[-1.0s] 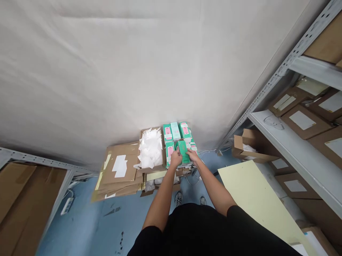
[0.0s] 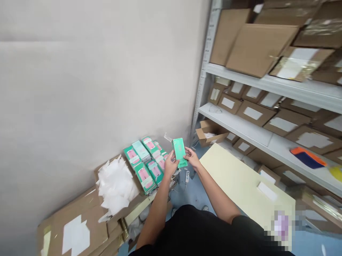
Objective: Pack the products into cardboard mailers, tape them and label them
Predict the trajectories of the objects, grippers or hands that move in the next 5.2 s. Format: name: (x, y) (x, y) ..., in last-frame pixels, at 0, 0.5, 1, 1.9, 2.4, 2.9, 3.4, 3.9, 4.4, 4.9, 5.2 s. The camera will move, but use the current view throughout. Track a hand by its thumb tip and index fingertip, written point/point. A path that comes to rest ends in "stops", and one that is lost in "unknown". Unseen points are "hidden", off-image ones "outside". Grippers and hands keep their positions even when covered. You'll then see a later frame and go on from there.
green product box: (180, 153) (243, 151) (258, 153) (255, 153) (246, 158) (233, 158) (230, 161) stops
left hand: (179, 159)/(175, 149) (235, 156)/(233, 145) (254, 155)/(253, 148) (252, 150)/(255, 148) (247, 147)/(244, 153) (232, 159)/(232, 155) (228, 162)/(229, 158) (231, 162)/(231, 158) (228, 162)/(229, 156) (231, 159)/(230, 157) (228, 157)/(231, 153)
right hand: (183, 157)/(183, 147) (241, 156)/(242, 148) (257, 159)/(260, 154) (250, 159)/(258, 153) (242, 163)/(247, 158) (229, 164)/(233, 159) (228, 164)/(232, 161) (231, 163)/(237, 162) unknown

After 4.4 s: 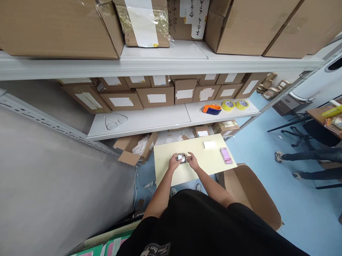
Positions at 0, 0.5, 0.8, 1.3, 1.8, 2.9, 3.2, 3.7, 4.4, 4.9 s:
green product box: (182, 159) (182, 159) (181, 158) (182, 159) (182, 160) (189, 158) stops
pale blue tumbler: hidden hidden (181, 158) (182, 157) (183, 154) (192, 139) (193, 133) (196, 129) stops
left hand: (181, 160)/(177, 153) (181, 157)/(179, 154) (178, 157)/(177, 150) (182, 163)/(180, 152) (183, 163)/(180, 153) (196, 136)/(188, 128) (193, 127)/(189, 121) (197, 124)/(182, 110) (199, 124)/(185, 110) (198, 123)/(187, 111)

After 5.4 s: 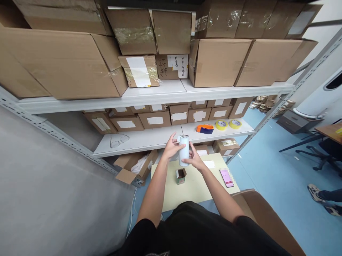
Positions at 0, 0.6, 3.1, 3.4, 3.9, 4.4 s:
pale blue tumbler: (184, 151) (183, 150) (180, 171) (181, 176) (180, 176) hidden
left hand: (185, 145)/(176, 132) (185, 142)/(179, 139) (181, 174)/(179, 166) (183, 181)/(182, 170) (178, 174)/(177, 172) unknown
right hand: (183, 160)/(190, 141) (181, 161)/(190, 144) (184, 173)/(188, 175) (185, 173)/(188, 175) (185, 175)/(185, 172) (184, 180)/(182, 176)

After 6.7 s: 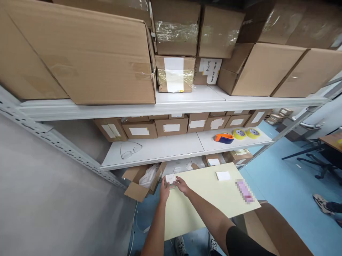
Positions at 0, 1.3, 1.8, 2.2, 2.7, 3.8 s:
orange and blue tape dispenser: (224, 139) (220, 137) (220, 158) (223, 187) (232, 192) (237, 196)
left hand: (170, 181)/(166, 175) (217, 164)/(214, 157) (208, 172)/(205, 165) (206, 187)/(204, 180) (216, 195)/(212, 188) outside/(178, 252)
right hand: (173, 182)/(173, 177) (225, 141)/(222, 136) (225, 167)/(222, 161) (230, 195)/(226, 189) (239, 201)/(235, 194) (207, 212)/(197, 200)

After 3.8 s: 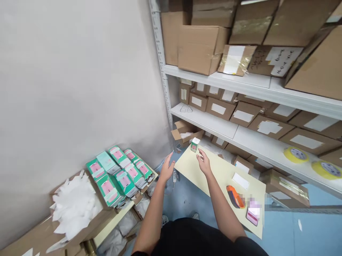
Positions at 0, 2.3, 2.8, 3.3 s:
brown cardboard mailer with white labels: hidden outside outside (131, 173)
left hand: (174, 161)/(173, 153) outside outside (104, 203)/(111, 176)
right hand: (197, 155)/(198, 149) outside (40, 252)/(46, 227) (159, 193)/(160, 171)

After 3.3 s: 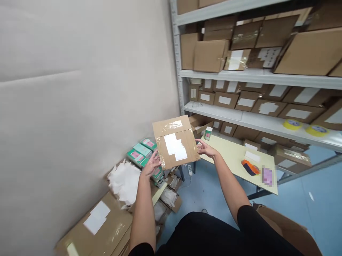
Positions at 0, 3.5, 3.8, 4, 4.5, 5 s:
brown cardboard mailer with white labels: (175, 142) (227, 140) (227, 139) (226, 139) (226, 141) (224, 143)
left hand: (162, 161)/(158, 149) (219, 140)/(219, 139) (220, 139)/(220, 138) (219, 138)/(219, 139) (220, 138)/(222, 132) (218, 140)/(220, 138)
right hand: (198, 152)/(194, 140) (235, 143)/(238, 145) (236, 142)/(237, 144) (233, 144)/(236, 143) (234, 145)/(239, 144) (230, 148)/(235, 146)

